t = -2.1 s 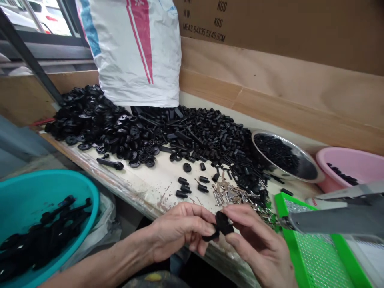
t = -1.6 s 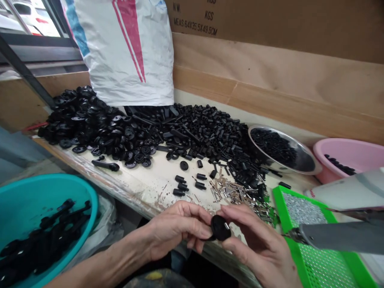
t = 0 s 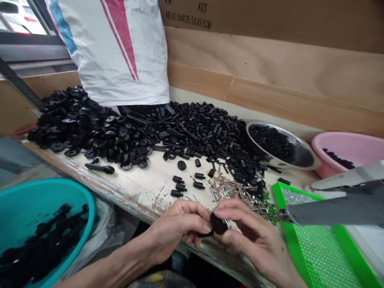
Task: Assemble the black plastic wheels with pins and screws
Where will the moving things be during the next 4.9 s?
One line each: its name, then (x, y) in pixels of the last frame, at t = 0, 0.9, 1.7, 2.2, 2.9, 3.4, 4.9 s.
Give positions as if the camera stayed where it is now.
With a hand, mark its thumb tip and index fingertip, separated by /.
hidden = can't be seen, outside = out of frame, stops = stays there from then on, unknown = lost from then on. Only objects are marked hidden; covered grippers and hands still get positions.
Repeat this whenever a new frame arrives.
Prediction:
black plastic wheel with metal pin: (218, 223) (215, 220) (216, 228) (214, 225) (212, 230) (211, 222) (214, 217)
small black cylinder with stem: (206, 233) (205, 225) (206, 232) (204, 228) (201, 231) (201, 227) (205, 221)
left hand: (211, 227)/(212, 225) (211, 222)/(212, 216) (209, 227)/(210, 225) (209, 226)/(208, 223) (204, 223)/(207, 228) (206, 218)/(205, 216) (209, 216)/(212, 221)
right hand: (224, 233)/(215, 219) (219, 228)/(210, 207) (221, 237)/(212, 218) (217, 233)/(209, 211) (219, 238)/(209, 218) (214, 230)/(206, 213) (220, 222)/(210, 208)

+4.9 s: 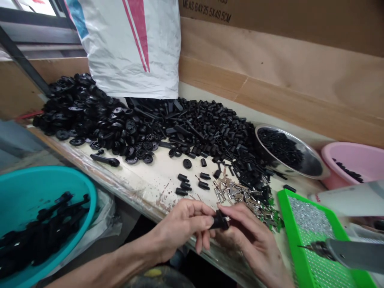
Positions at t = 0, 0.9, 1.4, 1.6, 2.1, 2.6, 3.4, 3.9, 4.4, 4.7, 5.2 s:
black plastic wheel with metal pin: (223, 220) (224, 223) (224, 227) (224, 230) (228, 236) (226, 219) (233, 236) (239, 214) (236, 209) (244, 214) (219, 218)
small black cylinder with stem: (214, 223) (214, 224) (215, 227) (216, 230) (217, 236) (216, 221) (224, 235) (216, 225) (236, 223) stops
left hand: (219, 219)/(220, 224) (216, 214)/(220, 219) (220, 228)/(218, 230) (219, 226)/(219, 231) (221, 228)/(223, 247) (228, 231)/(226, 228) (230, 228)/(227, 239) (219, 217)/(220, 226) (220, 218)/(229, 214) (228, 222)/(235, 217) (224, 223)/(225, 215)
right hand: (228, 226)/(219, 210) (227, 231)/(222, 215) (227, 230)/(220, 215) (228, 236)/(221, 220) (232, 242)/(224, 223) (229, 225)/(223, 210) (234, 239)/(231, 222) (244, 221)/(240, 207) (242, 215)/(237, 203) (248, 220)/(243, 208) (227, 225)/(219, 213)

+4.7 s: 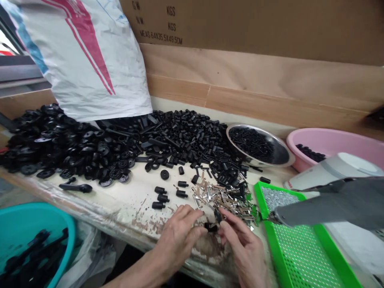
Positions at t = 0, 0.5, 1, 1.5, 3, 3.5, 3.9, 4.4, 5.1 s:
black plastic wheel with metal pin: (218, 216) (190, 227) (179, 240) (193, 228) (168, 219) (173, 220) (177, 217) (180, 221) (176, 224)
small black cylinder with stem: (158, 206) (158, 206) (158, 206) (159, 209) (158, 233) (160, 235) (163, 232) (166, 235) (168, 228)
left hand: (202, 228)/(209, 221) (192, 231)/(195, 222) (182, 242)/(186, 229) (155, 211)/(164, 208) (160, 224)/(167, 226) (163, 225)/(167, 227) (167, 223)/(172, 226) (171, 224)/(175, 229) (170, 225)/(174, 221)
right hand: (220, 222)/(219, 210) (196, 232)/(190, 221) (185, 239)/(186, 243) (196, 225)/(196, 228) (173, 214)/(173, 221) (178, 215)/(176, 219) (183, 215)/(180, 218) (183, 229)/(182, 217) (179, 231)/(175, 214)

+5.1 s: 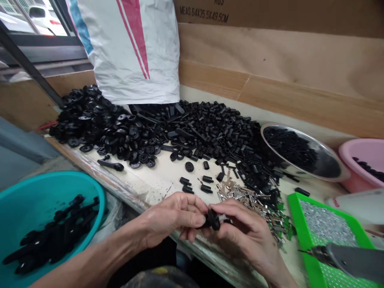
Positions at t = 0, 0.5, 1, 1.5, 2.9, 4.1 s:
black plastic wheel with metal pin: (214, 219) (215, 225) (211, 230) (210, 230) (204, 217) (207, 219)
small black cylinder with stem: (204, 222) (203, 229) (201, 232) (202, 230) (196, 217) (198, 219)
left hand: (209, 220)/(209, 216) (210, 216)/(204, 221) (209, 228)/(206, 221) (203, 228)/(202, 220) (196, 229)/(205, 228) (195, 227)/(203, 224)
right hand: (218, 227)/(212, 210) (217, 232)/(211, 214) (215, 236)/(211, 220) (213, 235)/(206, 220) (203, 224)/(201, 210) (207, 226)/(205, 213)

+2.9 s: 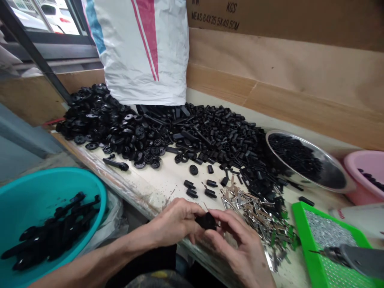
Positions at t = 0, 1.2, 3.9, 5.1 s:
black plastic wheel with metal pin: (209, 222) (211, 224) hidden (229, 223)
small black cylinder with stem: (201, 221) (202, 223) hidden (223, 222)
black plastic arm with round head: hidden hidden (169, 142) (215, 223)
left hand: (201, 234)/(210, 233) (200, 231)/(208, 229) (172, 145)/(173, 144) (221, 234)/(223, 221)

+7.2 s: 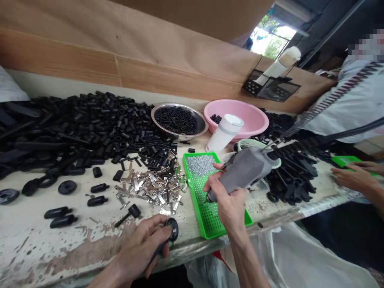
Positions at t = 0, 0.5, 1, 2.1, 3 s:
gray electric screwdriver: (243, 171) (232, 170) (211, 171) (162, 176) (228, 165)
right hand: (211, 176)/(211, 179) (207, 175)/(208, 178) (210, 176)/(215, 165) (173, 192)/(177, 183) (208, 175)/(214, 166)

